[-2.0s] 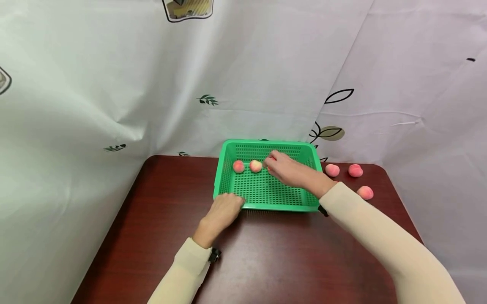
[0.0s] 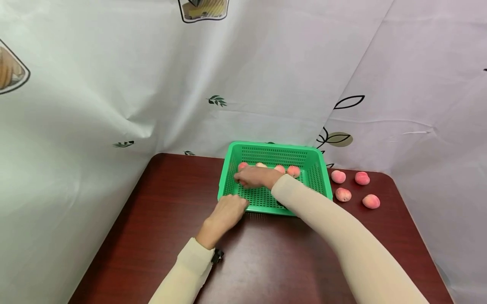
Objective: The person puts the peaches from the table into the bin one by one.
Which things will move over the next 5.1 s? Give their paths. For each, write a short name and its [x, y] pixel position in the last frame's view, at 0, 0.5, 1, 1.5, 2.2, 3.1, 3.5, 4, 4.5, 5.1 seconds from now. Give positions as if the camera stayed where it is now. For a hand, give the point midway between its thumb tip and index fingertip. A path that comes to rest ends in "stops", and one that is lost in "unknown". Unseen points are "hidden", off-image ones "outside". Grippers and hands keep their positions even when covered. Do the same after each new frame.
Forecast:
right hand: [236, 187] [235, 187] [236, 188] [235, 186] [235, 185] [236, 180] [237, 168] [248, 154] [278, 151] [319, 151]

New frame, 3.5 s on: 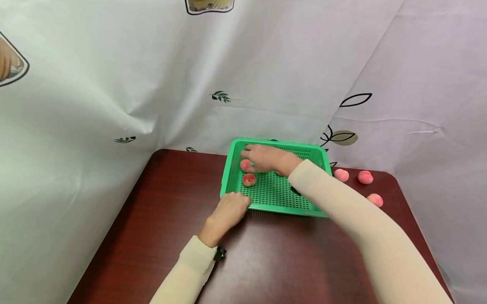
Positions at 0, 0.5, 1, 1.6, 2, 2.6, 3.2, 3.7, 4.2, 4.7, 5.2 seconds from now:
right hand: [240, 165] [252, 152] [283, 149] [324, 149] [347, 163] [344, 186] [340, 195] [337, 195] [337, 198] [338, 199] [341, 200]

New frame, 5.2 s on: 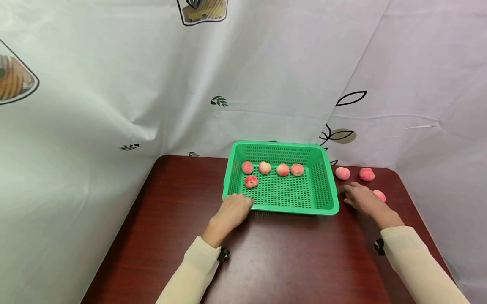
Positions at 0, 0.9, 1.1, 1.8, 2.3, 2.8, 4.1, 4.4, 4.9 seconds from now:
right hand: [343, 198] [350, 175] [346, 172] [310, 165] [289, 171] [277, 174] [262, 189] stops

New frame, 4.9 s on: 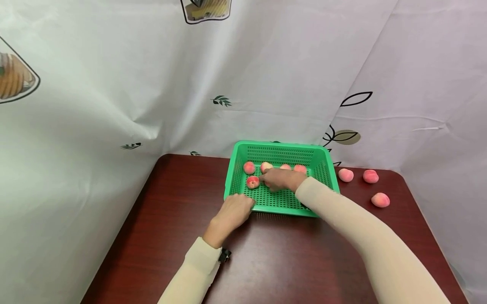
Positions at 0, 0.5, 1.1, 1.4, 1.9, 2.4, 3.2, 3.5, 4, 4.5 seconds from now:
right hand: [264, 188] [264, 189] [263, 190] [262, 187] [262, 183] [263, 180] [279, 169] [291, 168] [314, 161] [336, 157]

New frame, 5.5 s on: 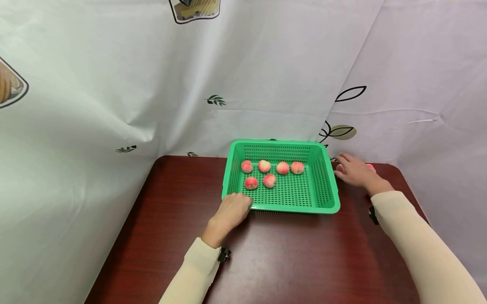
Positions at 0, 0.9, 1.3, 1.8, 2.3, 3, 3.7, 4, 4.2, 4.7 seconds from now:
pale pink peach: [340, 170] hidden hidden hidden hidden [346, 160] [321, 157] hidden hidden hidden
right hand: [335, 165] [329, 171] [332, 171] [336, 171] [338, 172] [343, 157] [318, 159] [306, 165] [298, 169] [287, 179]

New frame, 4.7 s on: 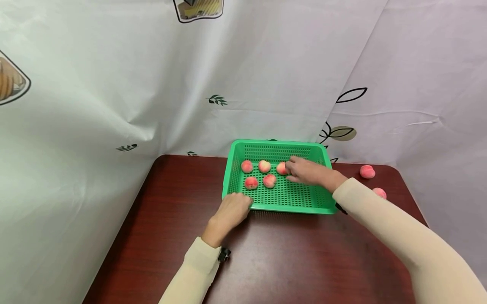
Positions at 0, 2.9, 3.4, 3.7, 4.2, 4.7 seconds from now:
right hand: [288, 179] [278, 185] unknown

